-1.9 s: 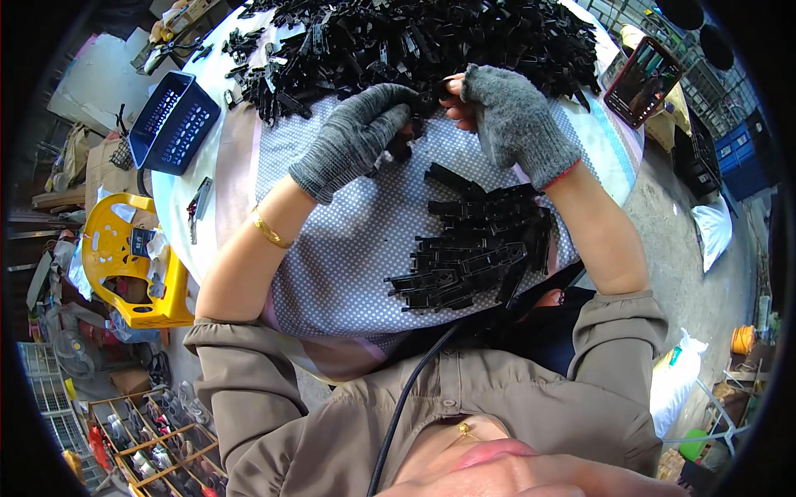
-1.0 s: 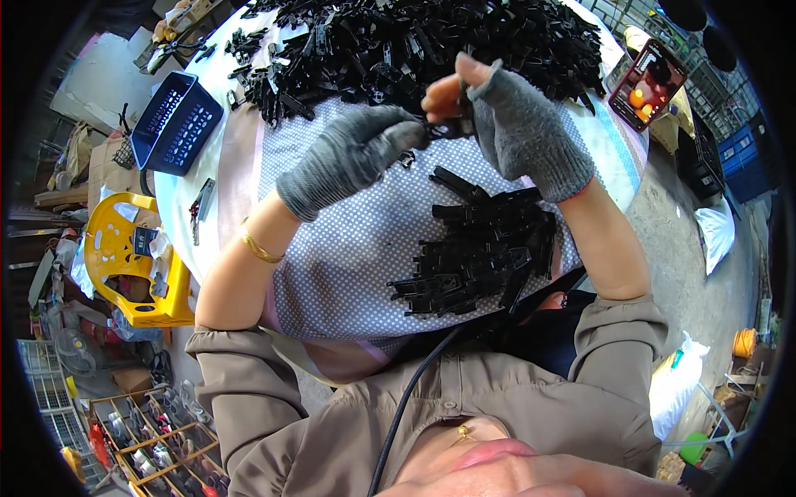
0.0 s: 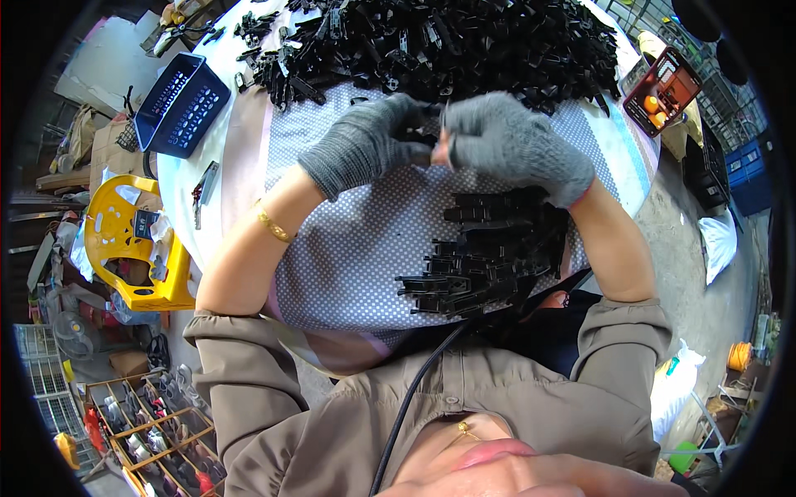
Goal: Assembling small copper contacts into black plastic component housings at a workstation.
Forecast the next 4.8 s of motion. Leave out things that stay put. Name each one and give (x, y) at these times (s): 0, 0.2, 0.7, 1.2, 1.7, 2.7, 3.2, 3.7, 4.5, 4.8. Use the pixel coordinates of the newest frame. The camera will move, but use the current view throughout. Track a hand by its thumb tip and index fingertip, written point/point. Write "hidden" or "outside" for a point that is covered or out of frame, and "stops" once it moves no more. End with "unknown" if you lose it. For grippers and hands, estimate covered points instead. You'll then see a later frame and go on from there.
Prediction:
black plastic housing: hidden hidden (411, 116) (409, 135) (433, 107) (463, 139) (463, 181) stops
left hand: (427, 151)/(415, 128) (412, 111)/(408, 91) (412, 97)/(413, 78) (404, 152)/(414, 138) (419, 118)/(425, 118) (471, 161)/(471, 149) (327, 88)/(339, 69) (351, 107)/(345, 79) (424, 125)/(429, 122) (422, 124)/(430, 123)
right hand: (444, 160)/(453, 147) (440, 128)/(443, 110) (440, 121)/(432, 103) (433, 141)/(426, 124) (465, 92)/(453, 91) (458, 81)/(418, 115) (486, 91)/(495, 87) (460, 123)/(457, 107) (467, 95)/(457, 99) (466, 106)/(459, 103)

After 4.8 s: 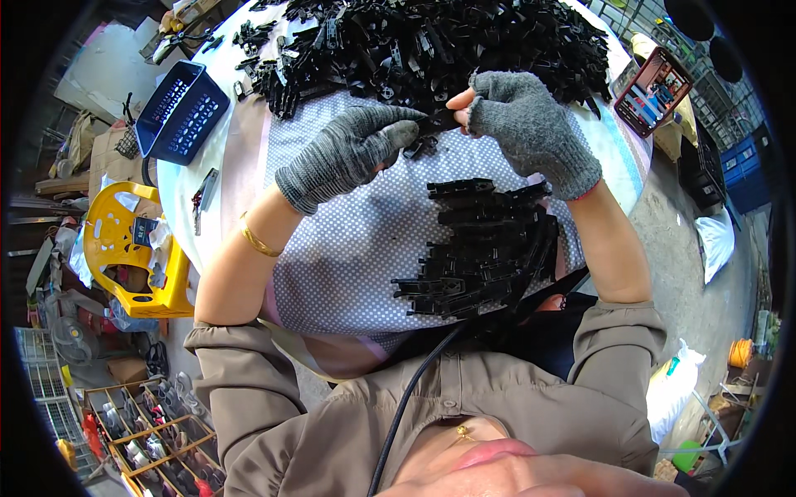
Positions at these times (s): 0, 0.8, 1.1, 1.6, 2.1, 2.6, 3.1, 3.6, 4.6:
black plastic housing: (434, 121) (469, 176) (481, 197) (477, 203) (477, 203) (477, 203) (477, 203) (477, 203) hidden
black plastic housing: hidden hidden hidden hidden hidden hidden (409, 98) (436, 112) (492, 192)
left hand: (417, 131)/(426, 130) (468, 165)/(469, 153) (476, 217)/(479, 179) (272, 57)/(260, 60) (323, 53)/(306, 65) (400, 122)/(410, 99) (407, 86)/(409, 67) (426, 121)/(431, 116) (484, 203)/(480, 177)
right hand: (460, 113)/(454, 110) (460, 83)/(412, 99) (478, 64)/(433, 92) (415, 157)/(422, 121) (452, 128)/(460, 114) (481, 127)/(474, 116) (466, 101)/(454, 98) (459, 101)/(449, 101) (485, 87)/(482, 95)

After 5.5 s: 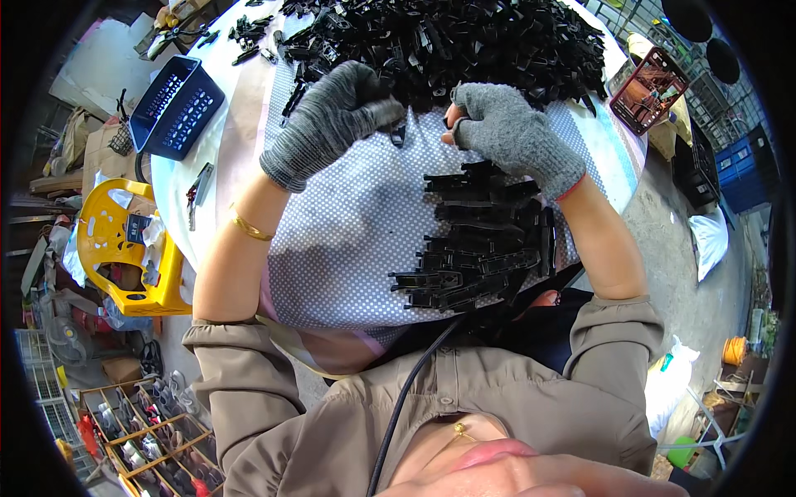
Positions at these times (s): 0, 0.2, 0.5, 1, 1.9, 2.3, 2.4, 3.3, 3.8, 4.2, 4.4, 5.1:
black plastic housing: hidden hidden (415, 158) (426, 102) (431, 109) (457, 138) (462, 141) (494, 170) (494, 170) (494, 170) (494, 170) hidden
black plastic housing: hidden hidden hidden hidden hidden hidden hidden (365, 78) (439, 95) (442, 104) (440, 110) (504, 166)
left hand: (399, 116)/(384, 101) (419, 131)/(406, 112) (407, 171)/(416, 144) (408, 105)/(401, 89) (418, 117)/(419, 117) (462, 157)/(462, 146) (468, 163)/(469, 148) (378, 93)/(350, 89) (418, 110)/(427, 97) (427, 113)/(436, 110) (428, 119)/(429, 116) (467, 186)/(465, 158)
right hand: (450, 135)/(464, 128) (451, 132)/(462, 121) (465, 132)/(464, 120) (461, 95)/(444, 91) (458, 98)/(445, 96) (467, 89)/(415, 102) (457, 83)/(409, 112) (479, 114)/(487, 109) (470, 81)/(457, 81) (465, 87)/(455, 88) (462, 89)/(451, 95) (513, 46)/(486, 56)

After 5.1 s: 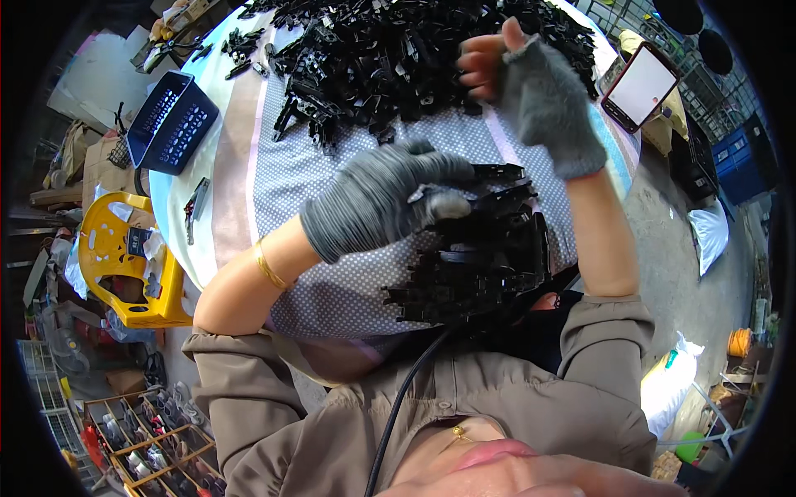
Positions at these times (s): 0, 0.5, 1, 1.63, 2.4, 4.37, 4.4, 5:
black plastic housing: hidden (305, 75) (354, 79) (429, 101) (447, 130) (489, 174) stops
black plastic housing: hidden hidden hidden hidden hidden (409, 108) (414, 107) (428, 122)
left hand: (456, 194)/(455, 166) (326, 78)/(302, 88) (341, 60)/(361, 68) (419, 118)/(424, 115) (462, 156)/(458, 150) (382, 103)/(396, 77) (390, 107)/(399, 80) (413, 136)/(419, 125)
right hand: (498, 50)/(473, 62) (496, 88)/(501, 79) (469, 74)/(462, 83) (457, 77)/(455, 98) (443, 105)/(402, 96) (439, 111)/(430, 112) (440, 108)/(429, 109) (447, 109)/(437, 109)

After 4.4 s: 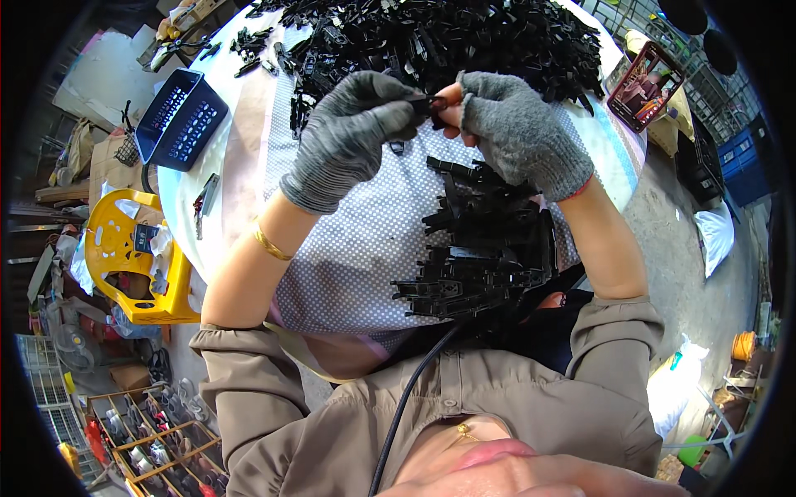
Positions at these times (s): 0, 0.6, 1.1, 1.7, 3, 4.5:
black plastic housing: (423, 106) (437, 121) (459, 140) (502, 168) hidden hidden
black plastic housing: hidden hidden hidden hidden (429, 127) (428, 192)
left hand: (401, 105)/(409, 79) (423, 133)/(428, 123) (464, 161)/(467, 145) (351, 106)/(338, 99) (417, 137)/(418, 135) (393, 103)/(394, 91)
right hand: (448, 107)/(438, 107) (456, 107)/(445, 107) (457, 80)/(415, 119) (482, 98)/(495, 96) (449, 108)/(440, 108) (482, 116)/(479, 92)

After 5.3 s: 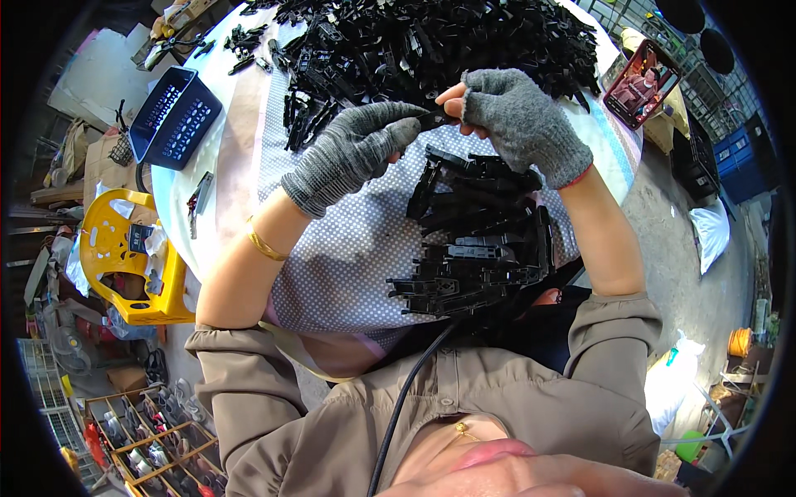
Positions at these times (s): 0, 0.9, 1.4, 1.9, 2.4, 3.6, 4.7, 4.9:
black plastic housing: (432, 119) (457, 128) (497, 163) (497, 163) (497, 163) hidden hidden hidden
black plastic housing: hidden hidden hidden (321, 80) (396, 152) (457, 137) (467, 180) (467, 180)
left hand: (419, 127)/(424, 118) (461, 156)/(466, 138) (354, 108)/(347, 94) (341, 96)/(334, 72) (396, 161)/(391, 145) (469, 163)/(469, 149) (394, 106)/(394, 90) (407, 126)/(407, 116)
right hand: (450, 102)/(445, 106) (459, 77)/(410, 97) (476, 86)/(479, 86) (483, 108)/(483, 101) (461, 91)/(460, 104) (460, 81)/(409, 116) (440, 116)/(429, 100) (446, 101)/(430, 95)

